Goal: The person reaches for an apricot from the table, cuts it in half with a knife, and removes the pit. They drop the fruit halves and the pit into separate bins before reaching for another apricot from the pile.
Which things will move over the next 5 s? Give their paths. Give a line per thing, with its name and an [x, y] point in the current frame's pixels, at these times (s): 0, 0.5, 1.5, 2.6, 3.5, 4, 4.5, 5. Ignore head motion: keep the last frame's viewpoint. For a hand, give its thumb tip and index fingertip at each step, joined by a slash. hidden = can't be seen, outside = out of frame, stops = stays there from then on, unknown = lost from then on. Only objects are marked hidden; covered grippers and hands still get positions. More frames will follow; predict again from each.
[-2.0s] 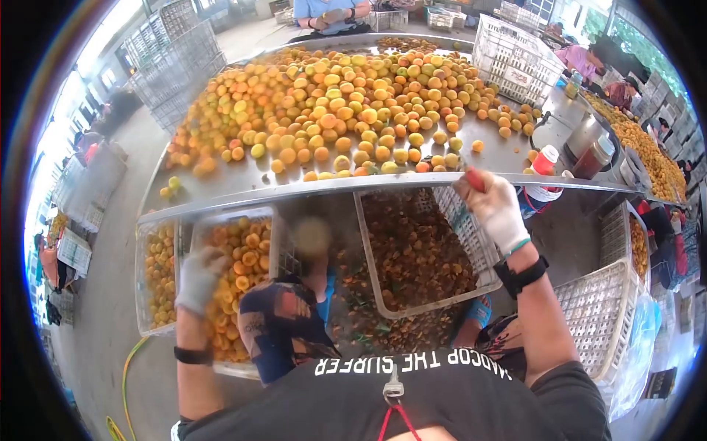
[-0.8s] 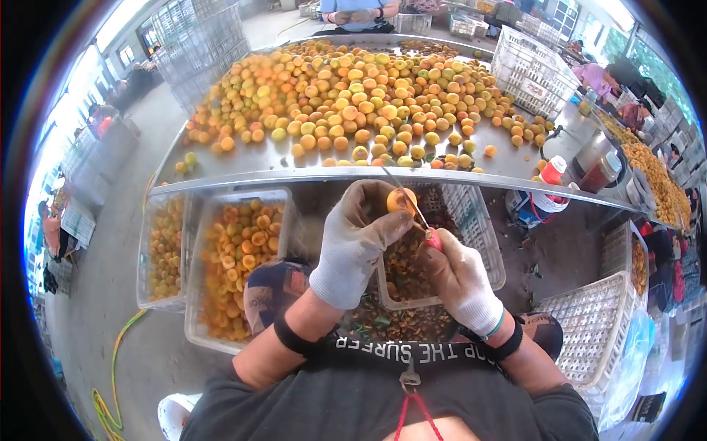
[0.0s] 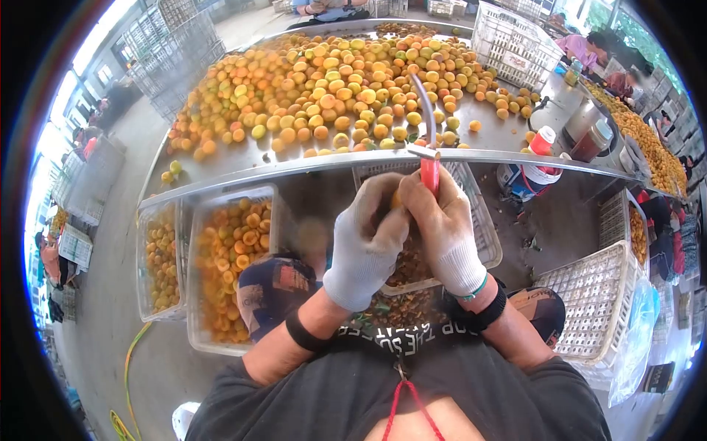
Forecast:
red-handled curved knife: [430, 149] [441, 141] [423, 181] [435, 226] [429, 225] [423, 217] [455, 185] [483, 184]
orange apricot: [398, 200] [406, 185] hidden [395, 198] [412, 208] [407, 189] [413, 208] [419, 227]
left hand: [404, 210]/[408, 186] [405, 184]/[408, 176] [402, 194]/[426, 201] [389, 195]/[396, 194] [403, 195]/[413, 204] [400, 188]/[411, 192] [430, 244]/[440, 194] [418, 233]/[429, 204]
right hand: [406, 182]/[404, 180] [419, 164]/[411, 162] [413, 196]/[421, 199] [435, 249]/[441, 248] [430, 250]/[433, 252] [433, 246]/[426, 237] [438, 226]/[433, 209] [460, 217]/[448, 222]

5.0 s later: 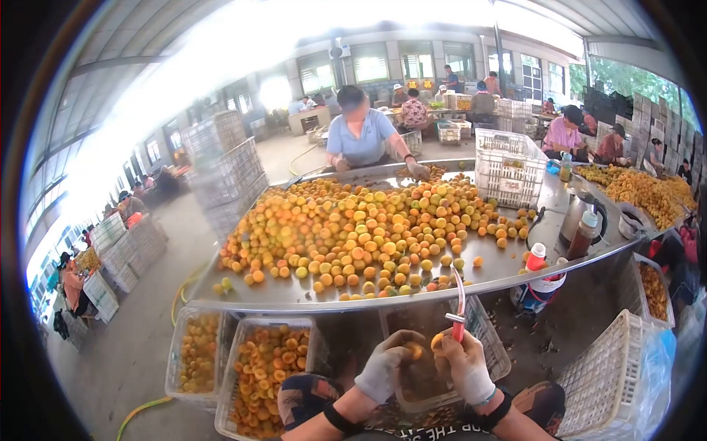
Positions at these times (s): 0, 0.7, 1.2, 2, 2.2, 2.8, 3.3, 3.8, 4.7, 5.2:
red-handled curved knife: [460, 316] [435, 324] [425, 321] [448, 265] [445, 264] [369, 282] [387, 271] [394, 299] [410, 347] [436, 326]
orange apricot: [418, 349] [408, 349] [401, 348] hidden hidden hidden hidden hidden hidden hidden
orange apricot: hidden hidden hidden hidden hidden hidden hidden [378, 319] [394, 334] [393, 331]
left hand: [417, 353]/[426, 334] [414, 330]/[421, 337] [409, 353]/[412, 337] [336, 335]/[343, 327] [359, 340]/[365, 336] [362, 340]/[368, 336] [355, 336]/[362, 331] [376, 326]/[381, 310] [395, 340]/[401, 326] [397, 337]/[402, 322]
right hand: [444, 340]/[438, 344] [429, 346]/[434, 342] [414, 348]/[415, 338] [458, 275]/[457, 267] [453, 272]/[455, 268] [383, 286]/[383, 283] [387, 287]/[395, 285] [398, 314]/[395, 315] [413, 358]/[410, 368] [428, 340]/[422, 348]

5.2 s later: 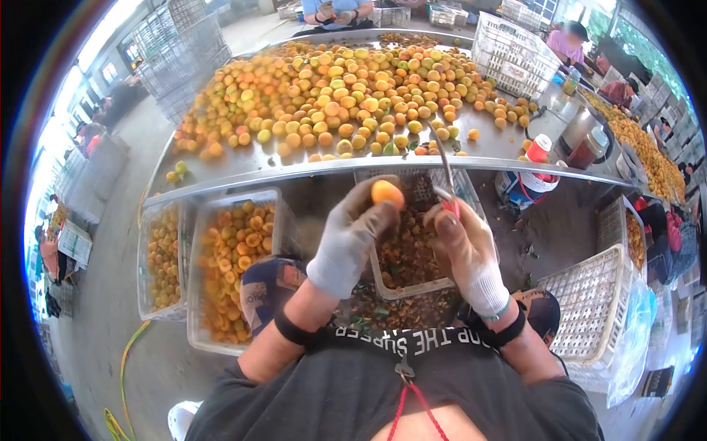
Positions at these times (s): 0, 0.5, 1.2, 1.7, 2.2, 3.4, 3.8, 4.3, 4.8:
red-handled curved knife: [450, 193] [451, 175] [432, 179] [390, 201] [442, 173] [436, 130] [332, 142] [328, 127] [304, 114]
orange apricot: [387, 195] [388, 192] [390, 189] [386, 264] [406, 231] hidden hidden hidden hidden
left hand: [393, 205]/[398, 184] [430, 226]/[434, 187] [375, 183]/[391, 169] [399, 218]/[409, 199] [395, 202]/[416, 196] [242, 198]/[248, 192] [303, 199]/[310, 195] [299, 198]/[307, 194] [275, 183]/[279, 169]
right hand: [441, 211]/[425, 223] [432, 198]/[421, 197] [418, 195]/[419, 196] [413, 235]/[397, 205] [420, 202]/[414, 203] [434, 141]/[438, 135] [345, 150]/[349, 148] [340, 139]/[344, 136] [306, 142]/[307, 143]

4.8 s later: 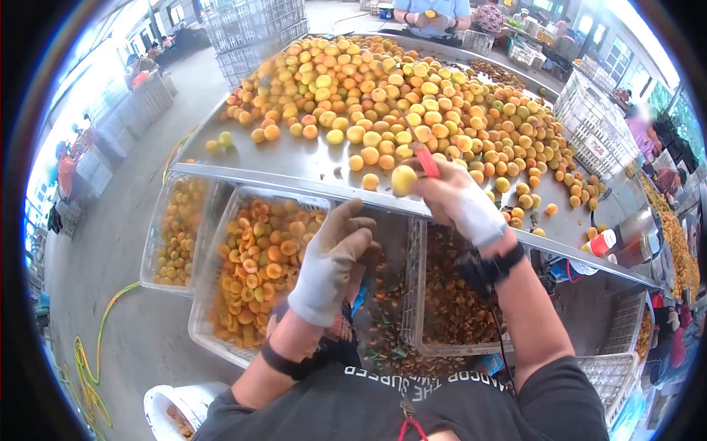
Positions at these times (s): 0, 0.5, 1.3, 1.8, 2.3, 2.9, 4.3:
red-handled curved knife: [420, 149] [495, 293] [488, 345] [468, 326] [475, 330] [545, 310] [515, 361]
yellow apricot: [404, 180] [444, 273] [496, 326] [467, 297] [480, 312] [513, 350] [510, 344]
left hand: [368, 235]/[370, 209] [444, 301]/[445, 241] [506, 341]/[500, 293] [450, 286]/[472, 276] [464, 293]/[486, 315] [527, 367]/[535, 313] [517, 360]/[515, 321]
right hand: [416, 188]/[410, 186] [490, 325]/[489, 314] [483, 364]/[463, 363] [468, 342]/[457, 343] [469, 346]/[459, 346] [535, 323]/[518, 320] [501, 383]/[502, 377]

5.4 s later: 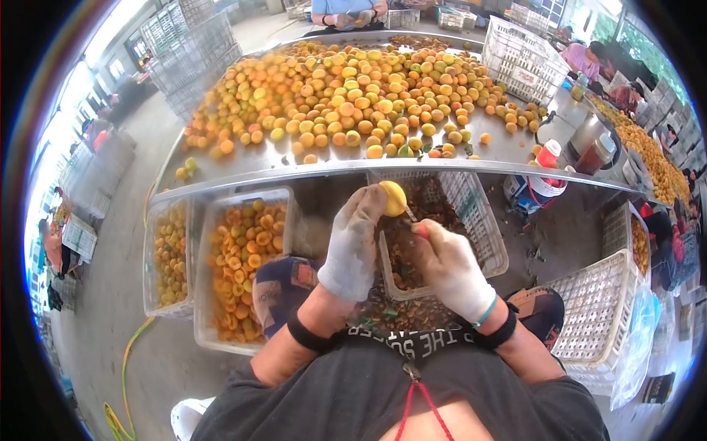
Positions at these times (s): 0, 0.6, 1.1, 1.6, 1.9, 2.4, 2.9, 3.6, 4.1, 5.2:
red-handled curved knife: [414, 220] [549, 184] [516, 201] [507, 226] [477, 250] [471, 181] [493, 160] [461, 191] [455, 195] [497, 173]
yellow apricot: [390, 198] [427, 223] [429, 224] [427, 214] [421, 213] [415, 223] [410, 234] [425, 220] [421, 225] [383, 219]
left hand: [367, 185]/[398, 198] [414, 213]/[436, 225] [415, 209]/[436, 224] [415, 205]/[427, 213] [411, 205]/[437, 211] [406, 201]/[427, 204] [409, 236]/[420, 223] [418, 201]/[436, 212] [412, 206]/[429, 220] [378, 202]/[399, 205]
right hand: [411, 235]/[414, 237] [522, 159]/[497, 213] [477, 177]/[464, 211] [443, 202]/[444, 226] [416, 219]/[425, 234] [428, 159]/[430, 193] [462, 140]/[457, 180] [436, 204]/[428, 204] [431, 212]/[425, 211] [478, 169]/[461, 192]

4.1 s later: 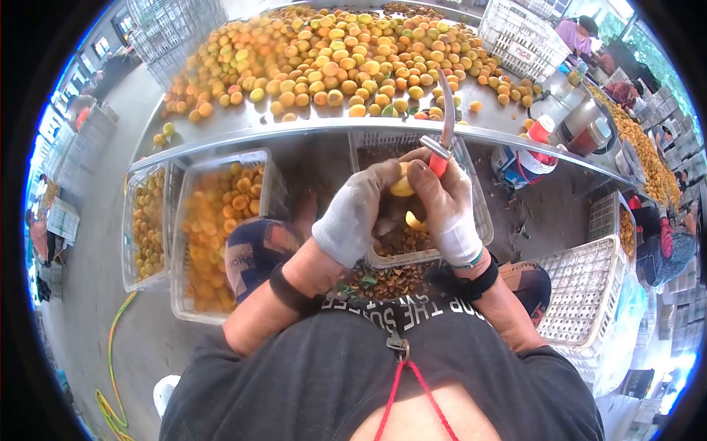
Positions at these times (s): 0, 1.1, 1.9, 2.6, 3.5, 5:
red-handled curved knife: [442, 150] [490, 129] [524, 141] [503, 131] hidden [340, 184]
yellow apricot: [402, 181] [360, 173] [393, 182] [399, 183] [406, 172] [342, 182]
left hand: [393, 160]/[412, 177] [355, 156]/[379, 160] [387, 174]/[410, 185] [399, 193]/[414, 171] [412, 195]/[403, 168] [325, 159]/[350, 163]
right hand: [414, 167]/[407, 167] [469, 122]/[449, 147] [490, 105]/[477, 165] [475, 106]/[473, 157] [455, 92]/[464, 139] [337, 186]/[323, 173]

